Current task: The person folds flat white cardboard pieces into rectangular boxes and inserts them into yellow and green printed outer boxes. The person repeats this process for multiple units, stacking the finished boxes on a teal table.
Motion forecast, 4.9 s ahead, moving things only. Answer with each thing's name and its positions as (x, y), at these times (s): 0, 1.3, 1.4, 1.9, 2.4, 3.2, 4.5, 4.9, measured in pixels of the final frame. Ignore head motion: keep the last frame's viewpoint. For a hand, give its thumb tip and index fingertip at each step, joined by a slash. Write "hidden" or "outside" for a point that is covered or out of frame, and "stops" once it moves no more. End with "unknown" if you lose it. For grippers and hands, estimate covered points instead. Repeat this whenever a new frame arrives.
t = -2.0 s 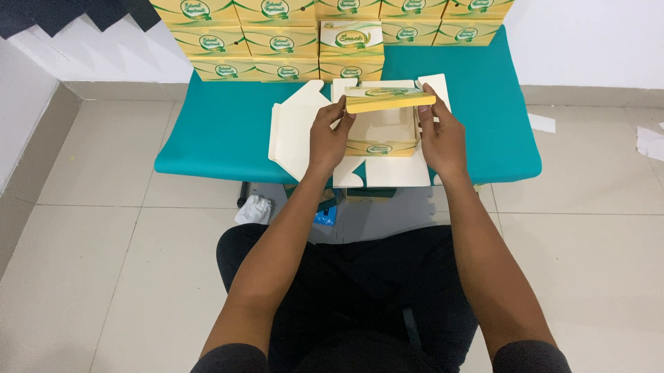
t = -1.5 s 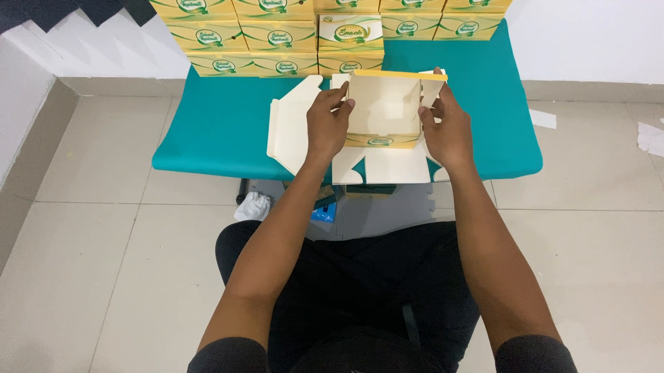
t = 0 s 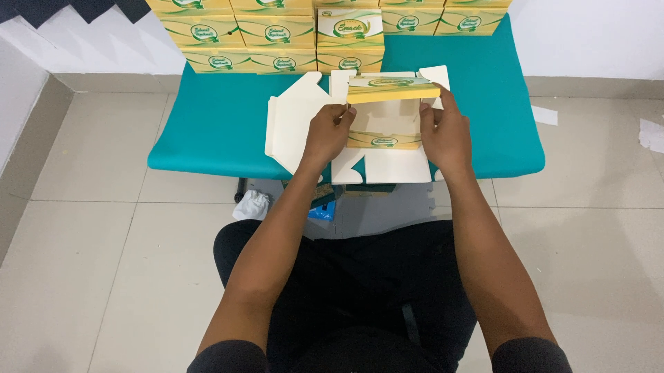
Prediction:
left hand: (352, 108)/(347, 108) (360, 107)/(338, 81) (374, 107)/(344, 57) (373, 110)/(374, 94) (372, 104)/(360, 79) (371, 111)/(356, 75) (375, 123)/(363, 99) (373, 123)/(373, 108)
right hand: (423, 105)/(434, 83) (410, 114)/(432, 91) (424, 107)/(458, 53) (418, 110)/(423, 77) (430, 102)/(431, 74) (434, 99)/(442, 69) (414, 125)/(411, 108) (415, 124)/(410, 111)

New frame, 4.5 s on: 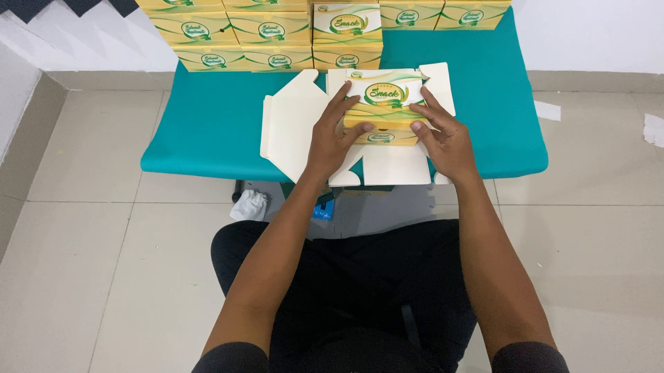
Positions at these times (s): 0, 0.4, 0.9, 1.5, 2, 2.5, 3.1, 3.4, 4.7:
left hand: (372, 123)/(359, 97) (371, 123)/(371, 107) (365, 116)/(344, 94) stops
right hand: (412, 124)/(410, 107) (413, 123)/(409, 110) (416, 114)/(421, 94) stops

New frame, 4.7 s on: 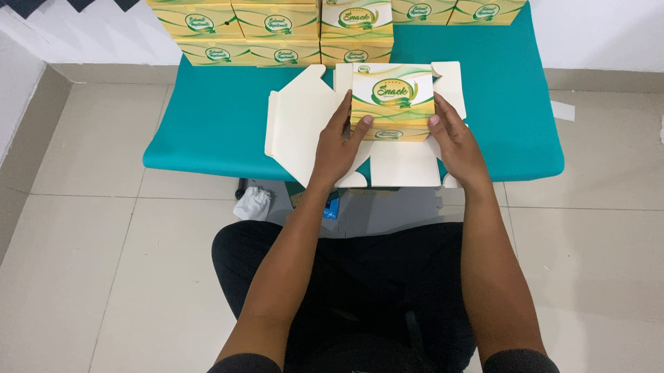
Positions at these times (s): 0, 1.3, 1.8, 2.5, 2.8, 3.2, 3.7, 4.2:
yellow and green snack box: (392, 102) outside (357, 15) stops
snack box blank with white inside: (366, 148) (366, 148) (366, 148) (373, 123) (376, 115) stops
left hand: (374, 116)/(353, 93) (332, 37)/(334, 23) (350, 148)/(345, 120) (358, 140)/(362, 137) (343, 148)/(345, 140) (369, 130)/(369, 126) (379, 144)/(387, 139) (381, 144)/(384, 141)
right hand: (427, 113)/(431, 92) (389, 26)/(404, 10) (433, 146)/(432, 101) (414, 174)/(403, 156) (426, 125)/(422, 123) (404, 132)/(394, 129) (404, 140)/(392, 128) (453, 160)/(447, 157)

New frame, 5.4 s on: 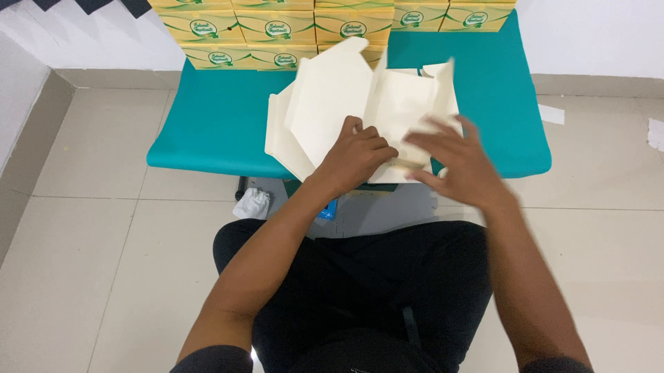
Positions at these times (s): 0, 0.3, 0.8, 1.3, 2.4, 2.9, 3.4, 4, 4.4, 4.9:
snack box blank with white inside: (380, 109) (418, 103) (432, 124) (405, 118) (396, 108) (402, 110) (403, 114) (403, 112) (396, 108) (396, 108)
left hand: (389, 156)/(389, 156) (383, 149)/(390, 150) (373, 152)/(391, 133) (376, 170)/(386, 138) (348, 134)/(341, 131) (370, 145)/(367, 129) (367, 149)/(377, 132) (376, 148)/(381, 140) (382, 146)/(384, 140) (392, 149)/(384, 152)
right hand: (410, 173)/(404, 141) (435, 164)/(436, 165) (403, 185)/(390, 144) (381, 169)/(376, 149) (395, 137)/(388, 137) (388, 138)/(378, 133) (444, 185)/(411, 158) (418, 129)/(422, 123) (396, 144)/(394, 139) (400, 148)/(399, 147)

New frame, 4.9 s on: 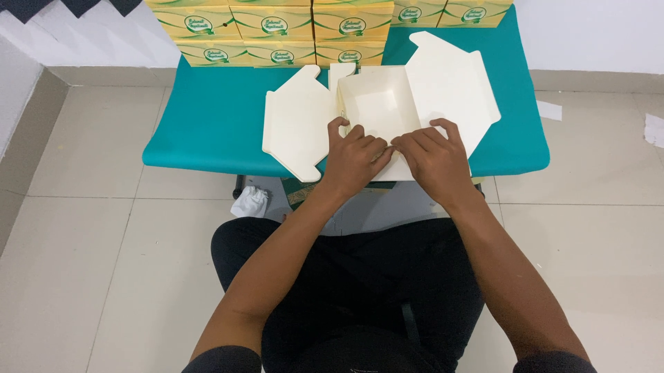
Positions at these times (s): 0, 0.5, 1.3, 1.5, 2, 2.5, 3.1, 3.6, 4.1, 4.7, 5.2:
snack box blank with white inside: (394, 105) (397, 112) (402, 111) (388, 118) (386, 118) (385, 116) (384, 110) (375, 105) stops
left hand: (390, 145)/(382, 149) (353, 87)/(330, 60) (344, 84)/(342, 83) (354, 109)/(347, 104) (352, 111)/(345, 108) (350, 109)/(348, 108) (371, 109)/(353, 74) (358, 98)/(337, 70) (357, 116)/(344, 86) (352, 123)/(352, 101) (353, 128)/(349, 98)
right hand: (399, 145)/(397, 144) (461, 121)/(501, 94) (452, 84)/(447, 74) (427, 106)/(427, 100) (422, 117)/(430, 95) (419, 115)/(424, 99) (418, 112)/(430, 89) (413, 127)/(421, 76) (410, 113)/(432, 64) (403, 113)/(396, 104) (401, 129)/(394, 117)

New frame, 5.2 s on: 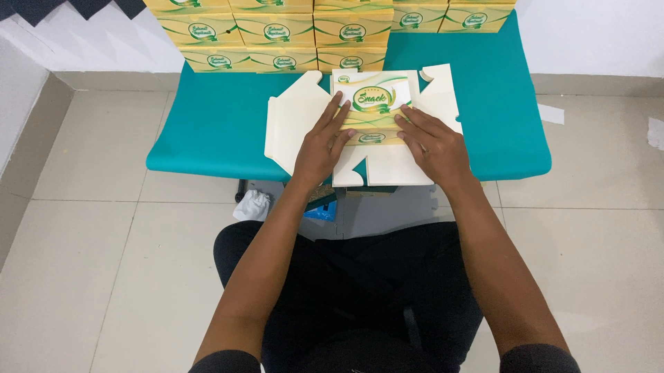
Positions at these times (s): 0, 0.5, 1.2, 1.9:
snack box blank with white inside: (373, 109) (376, 104) (382, 61) outside
left hand: (355, 132)/(350, 103) (352, 118)/(335, 96) (349, 88)/(332, 64) outside
right hand: (402, 133)/(395, 121) (405, 115)/(414, 90) (423, 88)/(435, 55) outside

